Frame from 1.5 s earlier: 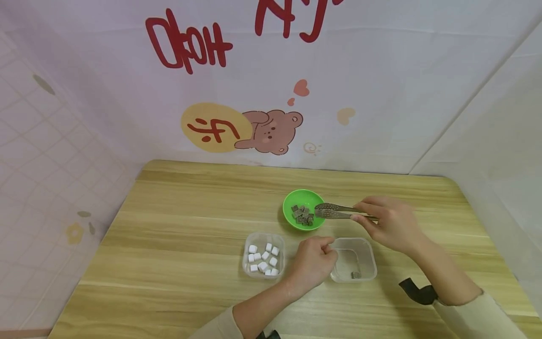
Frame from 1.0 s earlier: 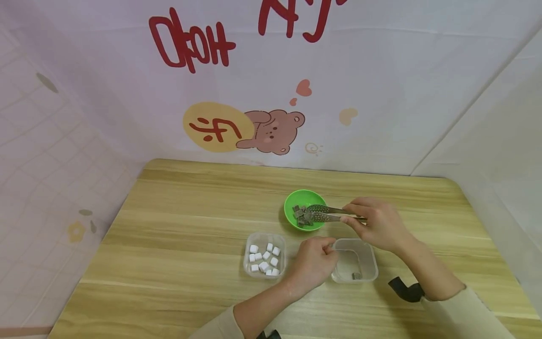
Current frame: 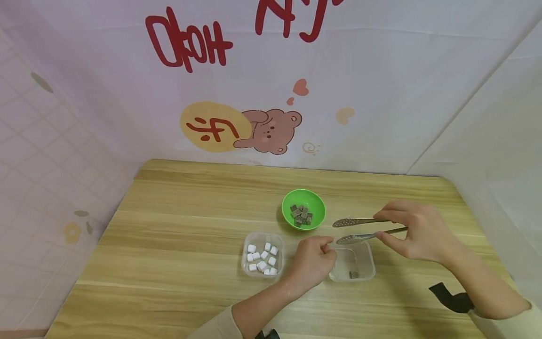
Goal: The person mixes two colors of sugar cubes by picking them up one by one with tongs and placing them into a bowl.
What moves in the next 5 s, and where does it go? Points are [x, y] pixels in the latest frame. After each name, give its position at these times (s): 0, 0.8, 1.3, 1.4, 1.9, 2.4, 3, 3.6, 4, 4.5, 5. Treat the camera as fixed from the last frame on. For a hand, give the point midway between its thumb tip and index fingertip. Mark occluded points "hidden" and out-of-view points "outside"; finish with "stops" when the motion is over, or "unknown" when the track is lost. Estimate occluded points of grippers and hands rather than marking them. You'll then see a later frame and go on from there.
metal tongs: [369, 229] [378, 245] [373, 257] [371, 257] [367, 257] [369, 251] [380, 240] [370, 210] [352, 204] [349, 205] [361, 210]
brown sugar cube: [354, 274] [354, 274] [354, 274] [354, 274] [351, 269] [346, 258] [349, 240] [337, 207] [322, 201] [311, 211] [311, 211]
right hand: [378, 228] [386, 249] [384, 258] [384, 259] [382, 263] [381, 257] [393, 243] [382, 216] [361, 211] [357, 211] [369, 214]

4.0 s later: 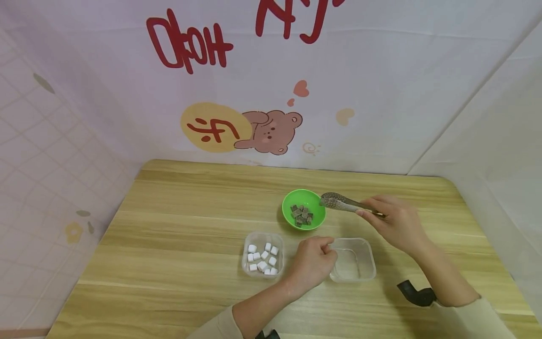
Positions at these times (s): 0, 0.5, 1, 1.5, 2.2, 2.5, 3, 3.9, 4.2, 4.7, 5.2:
metal tongs: [352, 205] [350, 206] [362, 211] [373, 214] [366, 220] [357, 224] [343, 230] [302, 237] [294, 240] [288, 245] [283, 250]
brown sugar cube: [322, 202] [311, 212] [311, 212] [311, 212] [311, 212] [311, 212] hidden hidden hidden hidden hidden
left hand: [336, 249] [336, 248] [336, 248] [335, 236] [306, 234] [282, 229] [260, 222] [254, 233] [251, 235] stops
right hand: [361, 212] [358, 212] [369, 215] [381, 219] [374, 224] [362, 228] [345, 233] [309, 240] [302, 242] [298, 247] [297, 250]

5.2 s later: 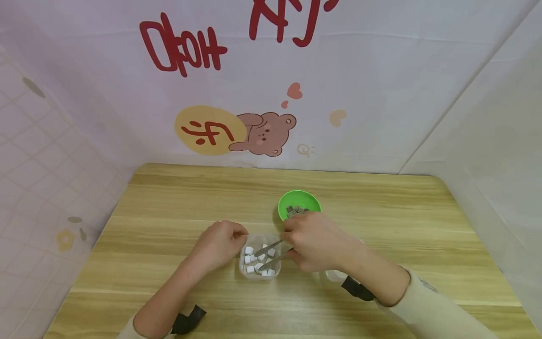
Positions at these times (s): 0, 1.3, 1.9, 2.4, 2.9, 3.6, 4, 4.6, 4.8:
metal tongs: [279, 250] [285, 239] [317, 209] [321, 209] [319, 208] [298, 231] [287, 242] [273, 249] [273, 248]
white sugar cube: [258, 266] [262, 245] [291, 209] [298, 217] [299, 215] stops
right hand: [294, 250] [299, 241] [326, 214] [330, 216] [328, 214] [306, 234] [295, 245] [281, 255] [282, 254]

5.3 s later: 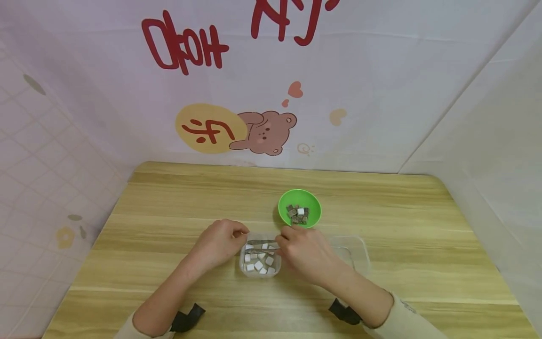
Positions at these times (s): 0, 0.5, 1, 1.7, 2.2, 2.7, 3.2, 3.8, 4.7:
metal tongs: [274, 246] [282, 240] [297, 221] [321, 213] [317, 214] [310, 219] [296, 233] [277, 247] [268, 252]
white sugar cube: [249, 247] [254, 240] [268, 219] [289, 217] stops
right hand: [282, 251] [290, 243] [307, 228] [329, 220] [327, 221] [318, 226] [302, 238] [284, 251] [277, 255]

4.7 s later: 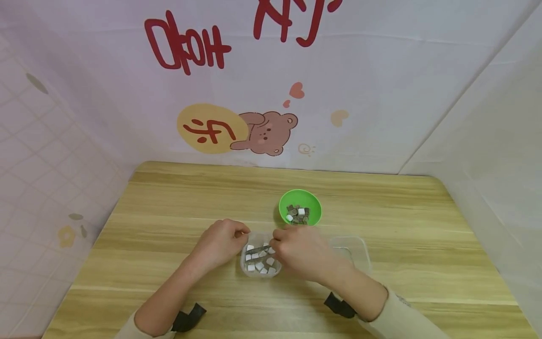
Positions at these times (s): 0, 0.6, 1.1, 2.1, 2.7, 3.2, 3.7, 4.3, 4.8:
metal tongs: [269, 252] [269, 252] [270, 253] [297, 223] [323, 210] [329, 207] [326, 212] [309, 226] [288, 240]
white sugar cube: [248, 257] [248, 257] [249, 259] [269, 221] [300, 207] [311, 215] stops
right hand: [278, 255] [278, 256] [279, 257] [309, 227] [336, 218] [342, 213] [338, 216] [317, 228] [298, 242]

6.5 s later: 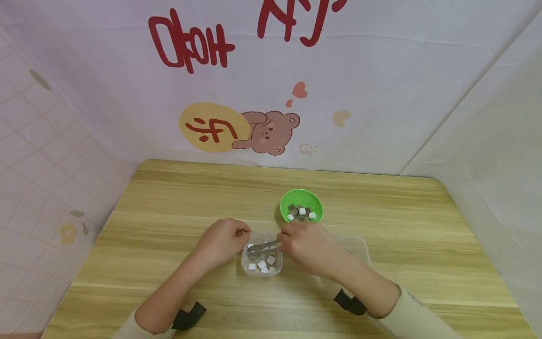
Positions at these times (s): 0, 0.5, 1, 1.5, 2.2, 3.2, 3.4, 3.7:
metal tongs: [274, 246] [285, 238] [312, 216] [324, 211] [323, 211] [295, 234] [288, 242] [280, 244]
white sugar cube: [253, 252] [261, 241] [285, 217] [300, 212] stops
right hand: [283, 249] [299, 238] [325, 222] [337, 218] [335, 219] [305, 237] [296, 244] [287, 247]

